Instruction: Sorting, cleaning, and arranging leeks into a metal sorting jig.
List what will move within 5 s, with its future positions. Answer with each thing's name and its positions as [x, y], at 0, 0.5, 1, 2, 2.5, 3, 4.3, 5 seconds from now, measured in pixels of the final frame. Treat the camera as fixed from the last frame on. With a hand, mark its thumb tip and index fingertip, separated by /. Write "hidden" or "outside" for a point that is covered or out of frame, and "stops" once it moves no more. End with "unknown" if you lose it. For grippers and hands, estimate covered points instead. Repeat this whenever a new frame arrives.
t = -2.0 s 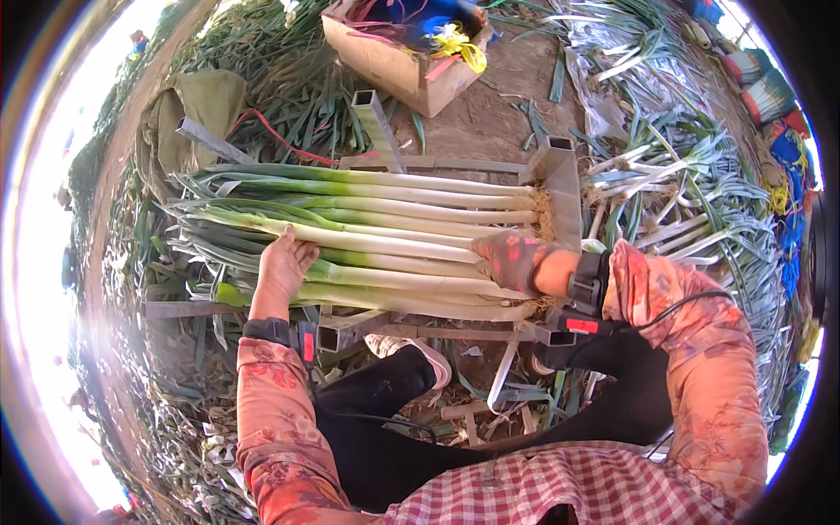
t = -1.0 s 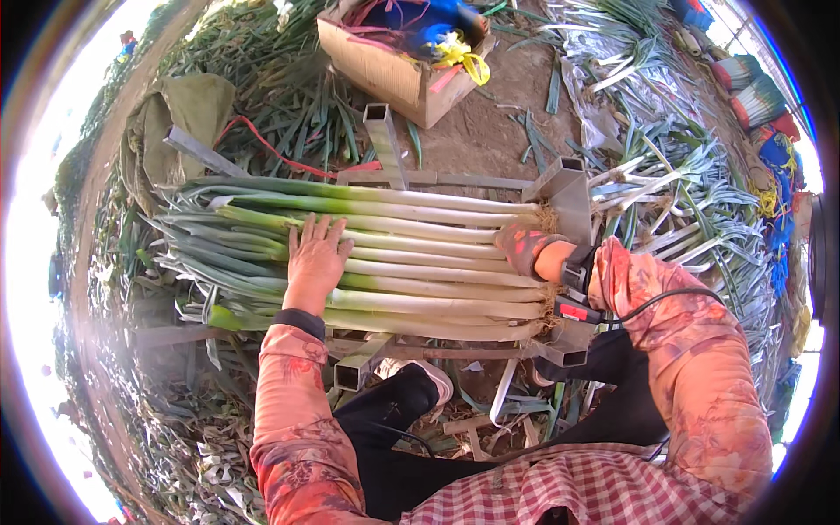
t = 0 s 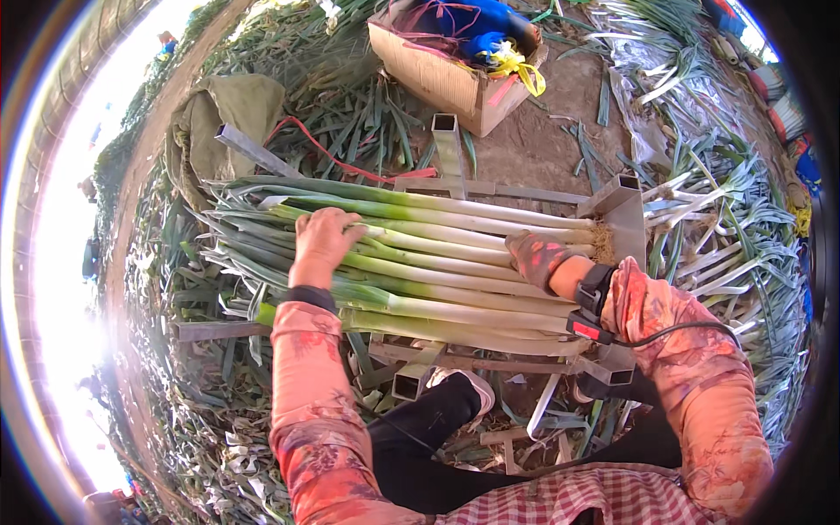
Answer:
leek with long white stalk: hidden hidden hidden [706, 195] [711, 202] [710, 233] [447, 228] [479, 223]
left hand: [368, 230]/[358, 218] [351, 227]/[337, 223] [149, 271]/[141, 261] [457, 323]/[438, 288] [479, 302]/[462, 284] [475, 322]/[461, 302] [385, 235]/[378, 220] [401, 234]/[398, 213]
right hand: [518, 258]/[525, 250] [521, 257]/[523, 255] [478, 260]/[478, 261] [672, 227]/[673, 230] [670, 218]/[671, 227] [712, 226]/[704, 226] [458, 234]/[452, 212] [487, 248]/[485, 242]

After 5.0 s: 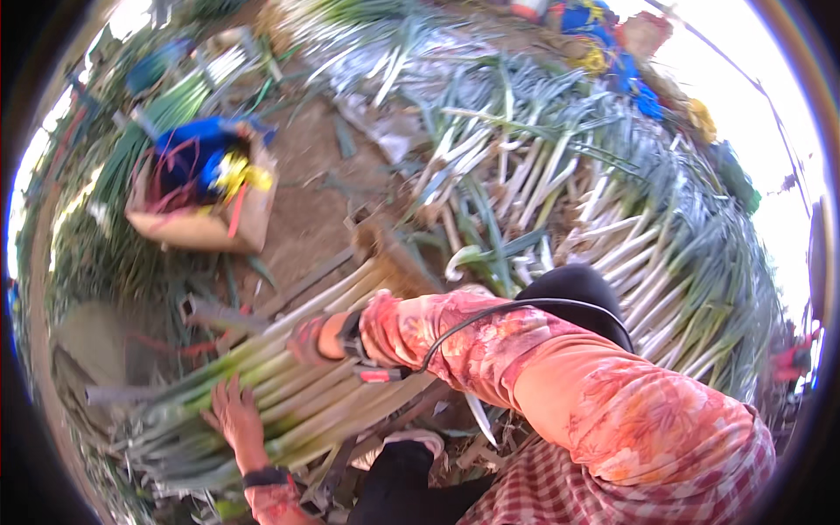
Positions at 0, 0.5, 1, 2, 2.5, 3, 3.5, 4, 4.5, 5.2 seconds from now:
thick leek with bushy roots: hidden hidden [496, 166] [481, 163] [493, 165] [506, 121] [97, 160] [248, 362] [263, 346] [277, 339]
left hand: [247, 394]/[233, 380] [243, 409]/[224, 391] [257, 383]/[236, 355] [244, 419]/[219, 393] [251, 410]/[224, 385] [251, 413]/[222, 391] [227, 410]/[197, 392] [242, 392]/[231, 385] [219, 375]/[202, 364] [226, 388]/[218, 379]
right hand: [307, 355]/[304, 351] [498, 144]/[498, 154] [460, 202]/[455, 202] [473, 163]/[468, 168] [489, 136]/[492, 143] [514, 122]/[486, 143] [172, 192]/[172, 176] [270, 344]/[252, 340] [301, 346]/[286, 329] [339, 315]/[342, 305]

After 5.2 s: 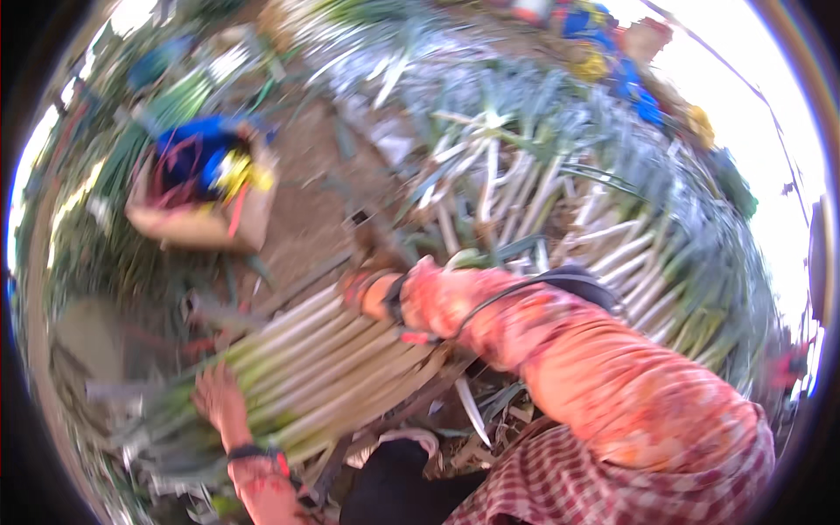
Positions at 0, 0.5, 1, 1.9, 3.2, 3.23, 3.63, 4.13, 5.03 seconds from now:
leek with long white stalk: hidden hidden [547, 187] [566, 135] [248, 342] [246, 343] [257, 343] [264, 334] [232, 363]
left hand: [228, 375]/[221, 366] [226, 383]/[211, 368] [223, 398]/[207, 378] [235, 386]/[217, 372] [247, 385]/[220, 366] [244, 387]/[217, 367] [213, 362]/[197, 351] [218, 362]/[208, 355] [222, 361]/[207, 357]
right hand: [345, 307]/[348, 298] [514, 148]/[513, 145] [526, 214]/[536, 220] [560, 159]/[556, 152] [292, 329]/[272, 319] [291, 331]/[274, 320] [286, 332]/[277, 323] [339, 294]/[343, 280] [349, 308]/[354, 268]

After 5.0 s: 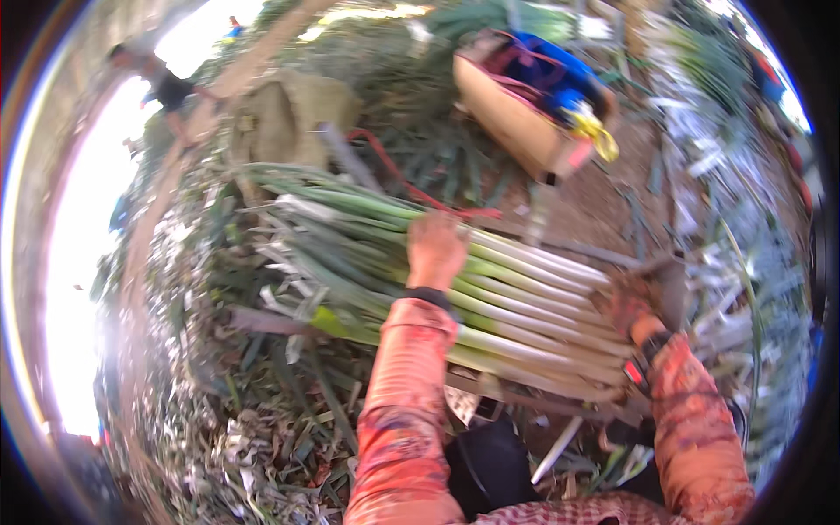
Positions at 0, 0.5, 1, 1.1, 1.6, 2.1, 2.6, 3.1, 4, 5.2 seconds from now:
left hand: [469, 230]/[456, 214] [478, 225]/[466, 207] [543, 461]/[548, 394] [545, 506]/[558, 459] [553, 493]/[534, 482] [547, 495]/[540, 484] [548, 491]/[546, 476] [549, 495]/[547, 474] [551, 498]/[547, 479] [517, 482]/[501, 460]
right hand: [597, 296]/[619, 273] [599, 289]/[618, 264] [601, 271]/[613, 245] [607, 263]/[615, 240] [717, 272]/[713, 258] [706, 364]/[713, 363] [709, 347]/[707, 352] [716, 345]/[710, 350] [721, 356]/[710, 362] [692, 409]/[688, 406]

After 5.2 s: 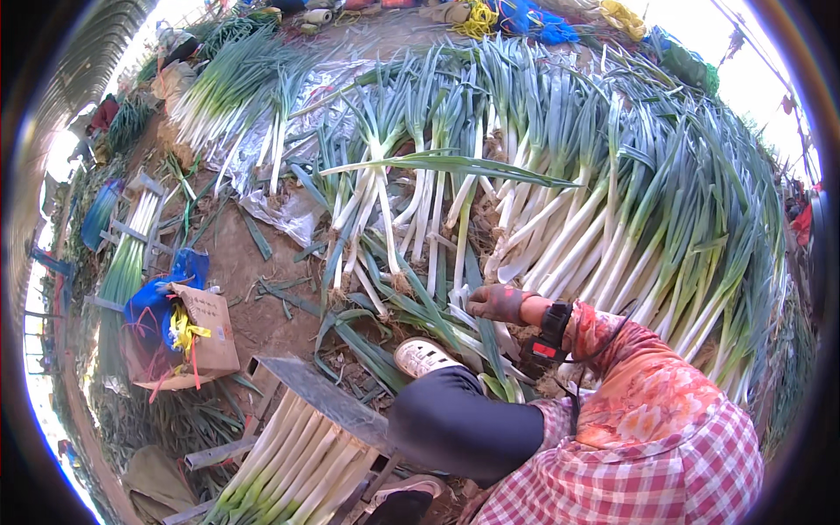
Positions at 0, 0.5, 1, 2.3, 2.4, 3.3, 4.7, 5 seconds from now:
thin rootless leek: [427, 161] [427, 161] [427, 161] [380, 180] [371, 164] [401, 134] stops
leek with curved stalk: [436, 177] [436, 177] [429, 187] [397, 169] [397, 169] [390, 165] [234, 189] [216, 185]
left hand: outside outside outside outside outside/[343, 524] unknown
right hand: [468, 309]/[471, 302] [405, 229]/[412, 223] [401, 221]/[407, 233] [444, 221]/[436, 207] [450, 193]/[438, 174] [403, 194]/[397, 201] [240, 243]/[231, 239] [230, 222]/[231, 210]

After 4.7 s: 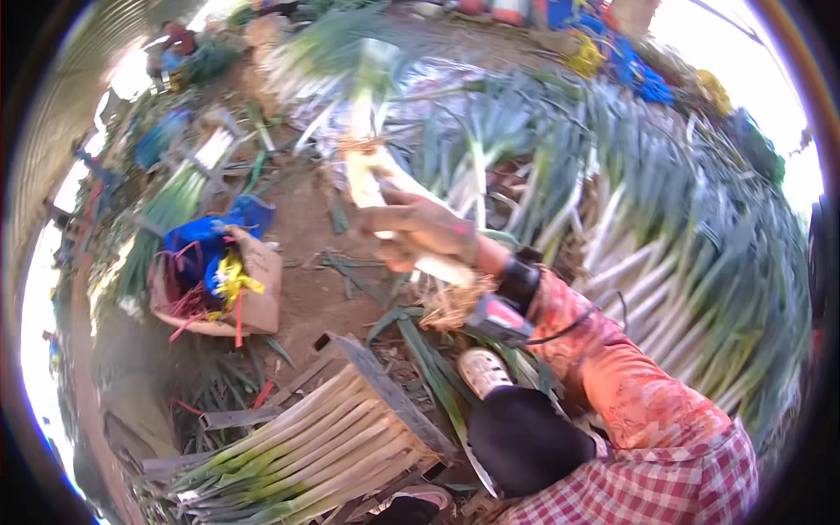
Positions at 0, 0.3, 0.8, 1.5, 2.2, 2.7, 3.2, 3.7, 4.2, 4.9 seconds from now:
thin rootless leek: [522, 152] [522, 152] [455, 206] [466, 223] hidden hidden hidden hidden hidden hidden
leek with curved stalk: [361, 151] [330, 140] [414, 170] stops
leek with slightly bent stalk: [572, 196] [572, 196] [572, 196] [572, 196] [572, 196] [589, 205] [566, 266] [560, 220] [474, 166] [474, 166]
slender leek with green leaves: hidden hidden hidden hidden [536, 223] [536, 223] [536, 223] [536, 223] [534, 227] [546, 207]
left hand: outside outside outside/[355, 524] outside/[350, 524] [356, 524]/[351, 518] outside outside/[356, 524] outside/[363, 519] [369, 521]/[365, 516] outside
right hand: [375, 212]/[359, 204] [357, 184]/[357, 172] [467, 230]/[472, 205] [493, 236]/[486, 224] [550, 242]/[567, 243] [565, 232]/[572, 240] [541, 312]/[539, 310] [540, 262]/[533, 275] [509, 253]/[524, 253] [516, 240]/[529, 237]

